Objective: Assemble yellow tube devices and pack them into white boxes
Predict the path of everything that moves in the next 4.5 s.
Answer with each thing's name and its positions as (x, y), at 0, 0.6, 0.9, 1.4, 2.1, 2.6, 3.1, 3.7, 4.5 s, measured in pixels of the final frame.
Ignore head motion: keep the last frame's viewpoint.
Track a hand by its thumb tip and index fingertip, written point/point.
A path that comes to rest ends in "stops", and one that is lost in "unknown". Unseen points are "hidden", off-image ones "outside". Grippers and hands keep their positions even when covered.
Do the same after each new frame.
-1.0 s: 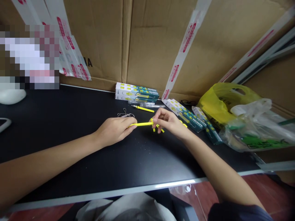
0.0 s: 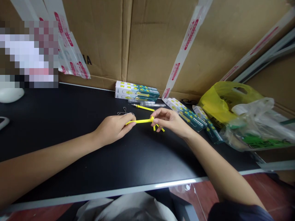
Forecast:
yellow rod with spring: (137, 122) (138, 128) (136, 130) (137, 121) (122, 104) (127, 112) (127, 123) (131, 126) (138, 129)
yellow round cap: (152, 119) (144, 128) (142, 130) hidden hidden hidden hidden hidden hidden
left hand: (134, 123)/(133, 123) (137, 129)/(136, 129) (138, 135)/(138, 127) (131, 124)/(134, 127) (124, 106)/(127, 108) (130, 113)/(127, 118) (133, 122)/(128, 126) (138, 125)/(137, 131) (137, 131)/(131, 137)
right hand: (153, 121)/(153, 118) (144, 129)/(147, 125) (140, 132)/(147, 128) (153, 112)/(153, 116) (139, 122)/(137, 119) (125, 111)/(128, 111) (136, 111)/(137, 112) (145, 127)/(140, 128) (142, 131)/(145, 132)

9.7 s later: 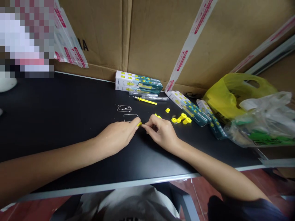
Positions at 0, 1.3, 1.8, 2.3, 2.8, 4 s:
left hand: (136, 127)/(135, 129) (138, 126)/(137, 129) (135, 126)/(135, 127) (138, 123)/(135, 128) (138, 129)/(134, 136) (136, 132)/(134, 134)

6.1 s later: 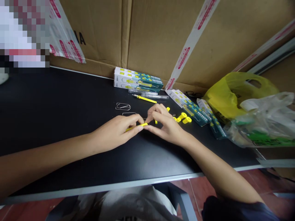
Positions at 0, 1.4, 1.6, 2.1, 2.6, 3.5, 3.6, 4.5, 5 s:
yellow rod with spring: (136, 127) (136, 110) (134, 111) (126, 118) (129, 123) (132, 121) (132, 121) (130, 121) (131, 124)
yellow round cap: hidden (136, 111) (137, 125) (118, 131) (117, 137) hidden hidden hidden hidden
metal wire hook: hidden hidden hidden (124, 137) (123, 142) (119, 153) stops
flat yellow connector piece: (156, 121) (156, 121) (156, 121) (156, 121) (156, 121) (151, 121) (150, 121) (141, 131) (147, 120)
left hand: (143, 127)/(142, 130) (136, 102)/(136, 98) (134, 101)/(134, 98) (138, 109)/(134, 104) (139, 110)/(142, 113) (143, 121)/(137, 123) (143, 122)/(137, 124) (140, 119)/(135, 123) (142, 122)/(136, 125)
right hand: (144, 128)/(147, 124) (136, 131)/(144, 130) (134, 133)/(140, 133) (175, 106)/(173, 107) (162, 119)/(163, 117) (149, 119)/(149, 118) (148, 120)/(149, 118) (140, 132)/(145, 132) (144, 122)/(148, 124)

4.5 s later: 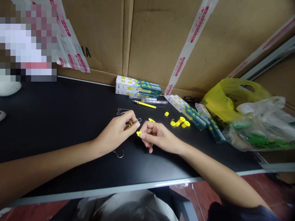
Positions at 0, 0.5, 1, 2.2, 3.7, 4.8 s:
yellow rod with spring: (130, 125) (131, 128) (130, 129) (128, 128) (129, 137) (126, 143)
yellow round cap: hidden hidden hidden hidden (109, 155) (117, 154)
metal wire hook: (118, 154) (120, 155) (120, 156) (120, 153) (109, 168) (117, 168)
flat yellow connector piece: (140, 134) (146, 124) (149, 128) (142, 125) (148, 124) (141, 117)
left hand: (140, 124)/(135, 127) (141, 126)/(135, 130) (141, 127)/(135, 130) (140, 124)/(135, 129) (139, 125)/(136, 135) (145, 124)/(144, 127)
right hand: (140, 135)/(144, 136) (144, 127)/(147, 128) (146, 128)/(147, 130) (142, 128)/(143, 128) (151, 123)/(150, 125) (162, 107)/(158, 102)

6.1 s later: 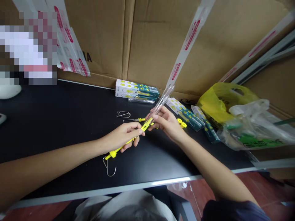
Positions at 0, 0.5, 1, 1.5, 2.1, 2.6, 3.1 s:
yellow rod with spring: (124, 145) (125, 141) (129, 137) (134, 137) (157, 116) (155, 118) (153, 121)
yellow round cap: (113, 153) (117, 149) (119, 148) (125, 147) (146, 126) (144, 130) (144, 130)
metal wire hook: (109, 169) (114, 162) (121, 159) (125, 160) (140, 135) hidden hidden
flat yellow connector piece: (147, 124) (149, 120) (152, 115) (156, 114) (181, 96) (176, 98) (175, 98)
clear plastic tube: (161, 103) (156, 109) (158, 108) (160, 109) (186, 93) (179, 95) (168, 105)
left hand: (144, 129)/(143, 135) (137, 131)/(140, 125) (138, 130)/(140, 117) (144, 128)/(144, 113) (146, 132)/(142, 130) (144, 133)/(143, 135) (144, 134)/(141, 137)
right hand: (152, 116)/(153, 112) (148, 122)/(150, 117) (149, 119)/(150, 114) (148, 124)/(147, 113) (171, 101)/(172, 96) (166, 106)/(166, 99) (151, 118)/(157, 113)

